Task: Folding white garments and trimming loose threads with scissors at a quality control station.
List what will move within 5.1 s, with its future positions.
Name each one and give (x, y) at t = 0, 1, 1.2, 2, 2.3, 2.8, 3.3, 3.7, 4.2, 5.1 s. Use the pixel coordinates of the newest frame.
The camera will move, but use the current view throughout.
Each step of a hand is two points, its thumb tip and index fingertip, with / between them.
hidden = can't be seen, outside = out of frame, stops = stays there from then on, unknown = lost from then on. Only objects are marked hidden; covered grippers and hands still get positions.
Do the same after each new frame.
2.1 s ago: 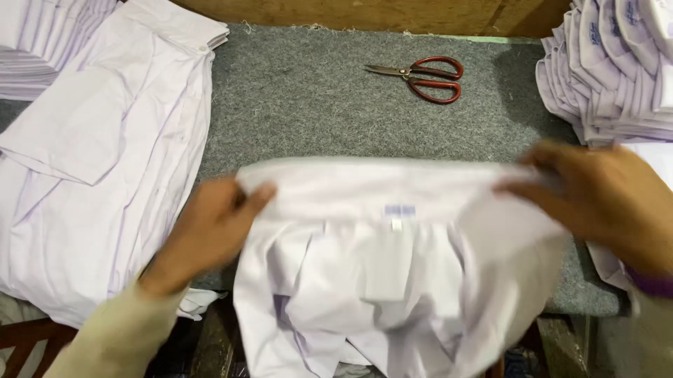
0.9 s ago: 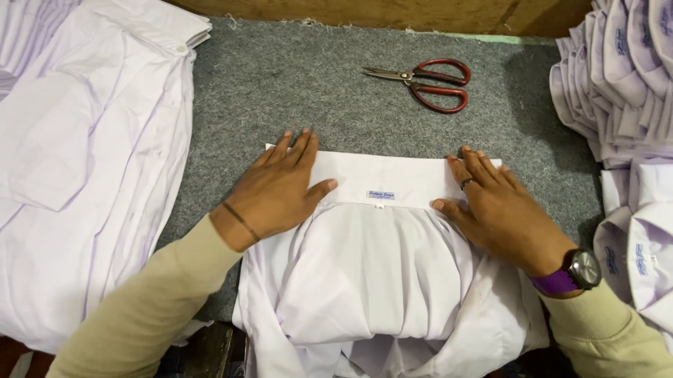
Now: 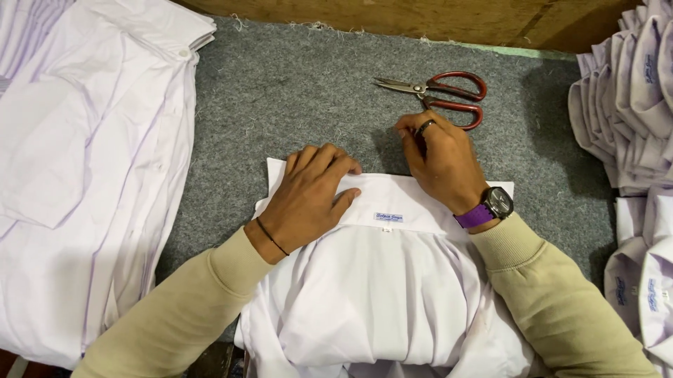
white collared shirt with blue label: (384, 281) (372, 271) stops
left hand: (353, 194)/(356, 173) (264, 127)/(277, 118) (237, 127)/(232, 112) (292, 118)/(297, 115) (296, 123)/(300, 117) (281, 102)/(284, 104) (233, 91)/(235, 91) (237, 115)/(241, 111) (273, 107)/(280, 108) (207, 81)/(208, 79)
right hand: (403, 133)/(398, 128) (346, 130)/(350, 128) (353, 114)/(352, 114) (358, 116)/(352, 112) (355, 124)/(346, 120) (348, 127)/(346, 124) (297, 117)/(298, 115) (315, 100)/(319, 102) (294, 109)/(286, 104) (262, 113)/(263, 109)

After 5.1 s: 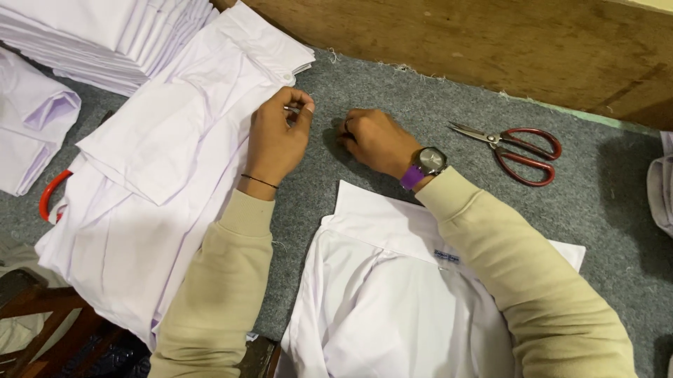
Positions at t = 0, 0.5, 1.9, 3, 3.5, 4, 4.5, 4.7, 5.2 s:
white collared shirt with blue label: (419, 305) (419, 305) (428, 332) (262, 377) (266, 357) (390, 346) (385, 338) (377, 335) (378, 326)
left hand: (309, 107)/(311, 106) (312, 114)/(315, 112) (394, 241)/(386, 197) outside/(142, 345) (44, 287)/(59, 281) (191, 198)/(145, 229) (272, 197)/(261, 161) (391, 259)/(391, 222) (394, 286)/(379, 216)
right hand: (344, 141)/(345, 137) (421, 62)/(411, 45) (513, 290)/(520, 248) unknown

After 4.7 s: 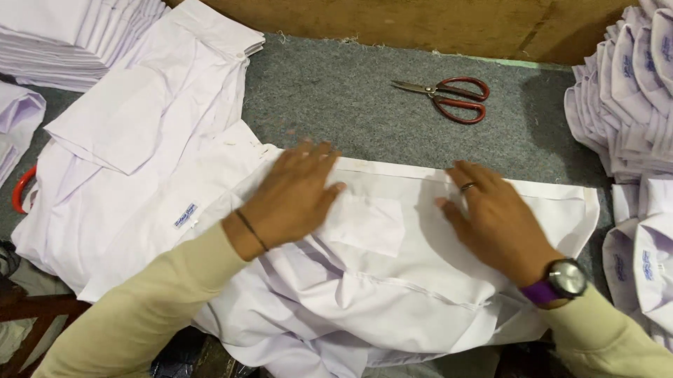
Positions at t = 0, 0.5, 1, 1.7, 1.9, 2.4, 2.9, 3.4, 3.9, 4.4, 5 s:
white collared shirt with blue label: (342, 262) (344, 258) (340, 255) (341, 251) (342, 251) (340, 251) (345, 251) (343, 244) (342, 245) (344, 245) (345, 250)
left hand: (341, 185)/(339, 155) (349, 212)/(331, 157) (319, 194)/(293, 147) (312, 180)/(295, 151) (286, 172)/(268, 149) (263, 172)/(263, 150) (263, 111)/(279, 115) (262, 134)/(268, 147) (261, 140)/(268, 149) (281, 147)/(278, 151) (287, 162)/(282, 159)
right hand: (441, 203)/(450, 169) (479, 223)/(507, 181) (493, 223)/(542, 185) (524, 214)/(540, 192) (529, 214)/(556, 190) (532, 218)/(566, 197) (429, 153)/(431, 141) (414, 167)/(409, 151) (413, 167)/(410, 154) (418, 167)/(420, 164) (425, 185)/(423, 177)

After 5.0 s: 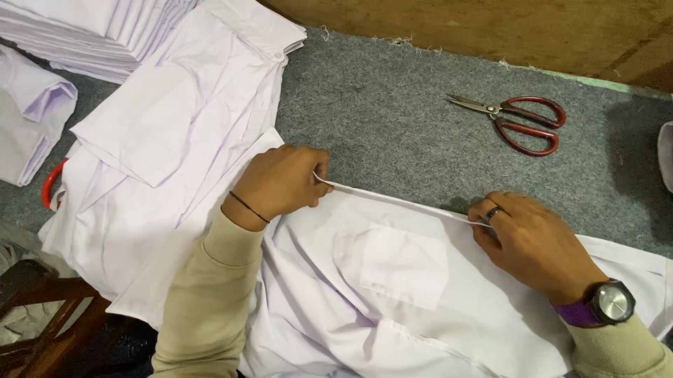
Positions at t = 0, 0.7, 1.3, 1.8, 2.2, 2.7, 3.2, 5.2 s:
white collared shirt with blue label: (376, 289) (375, 289) (372, 294) (375, 299) (373, 298) (373, 298) (373, 300) (466, 360)
left hand: (323, 189)/(317, 186) (296, 173)/(304, 182) (271, 200)/(282, 184) (249, 188)/(271, 164) (278, 192)/(282, 183) (260, 177)/(264, 174) (275, 151)/(287, 135) (366, 269)/(370, 237)
right hand: (477, 229)/(476, 219) (585, 271)/(579, 251) (639, 295)/(633, 270) (641, 313)/(625, 271) (625, 284)/(608, 259) (655, 284)/(639, 268) (585, 281)/(591, 243) unknown

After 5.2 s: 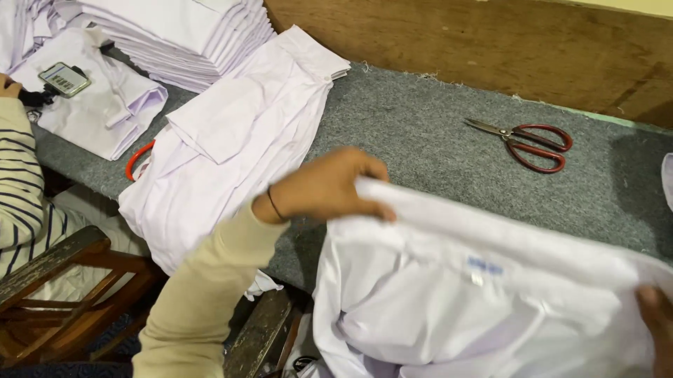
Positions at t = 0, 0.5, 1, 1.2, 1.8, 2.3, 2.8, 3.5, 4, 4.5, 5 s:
white collared shirt with blue label: (468, 310) (454, 282) (454, 271) (454, 268) (453, 270) (450, 269) (455, 263) stops
left hand: (388, 220)/(394, 200) (404, 149)/(394, 145) (458, 221)/(468, 189) (455, 210)/(457, 187) (369, 147)/(379, 137) (381, 164)/(372, 155) (385, 166)/(369, 163) (382, 152)/(373, 129) (389, 174)/(404, 159) (379, 170)/(392, 156) (385, 167)/(393, 152)

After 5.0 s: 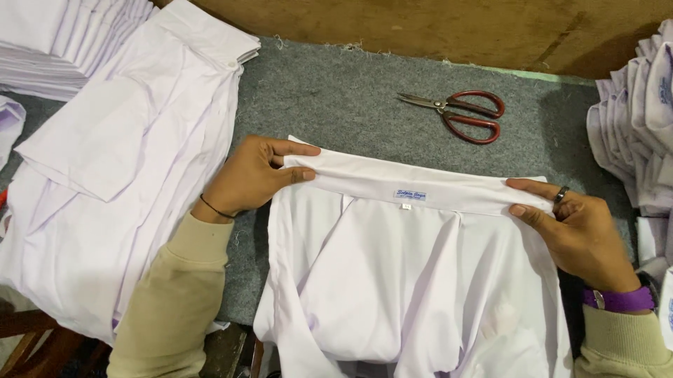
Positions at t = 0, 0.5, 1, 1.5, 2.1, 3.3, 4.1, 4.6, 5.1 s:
white collared shirt with blue label: (408, 268) (410, 272) (410, 274) (411, 270) (407, 279) (407, 290) (404, 291) (400, 280) (397, 288)
left hand: (314, 174)/(321, 154) (314, 175)/(319, 160) (312, 169)/(311, 165) (311, 168)/(307, 174) (313, 177)/(308, 177) (410, 234)/(407, 196) (318, 175)/(309, 154) (365, 199)/(366, 183) (356, 201)/(359, 196)
right hand: (513, 209)/(509, 187) (521, 202)/(521, 201) (524, 203)/(524, 198) (530, 198)/(529, 199) (507, 202)/(526, 194) (413, 222)/(420, 196) (493, 212)/(509, 208) (411, 207)/(408, 184) (425, 232)/(433, 220)

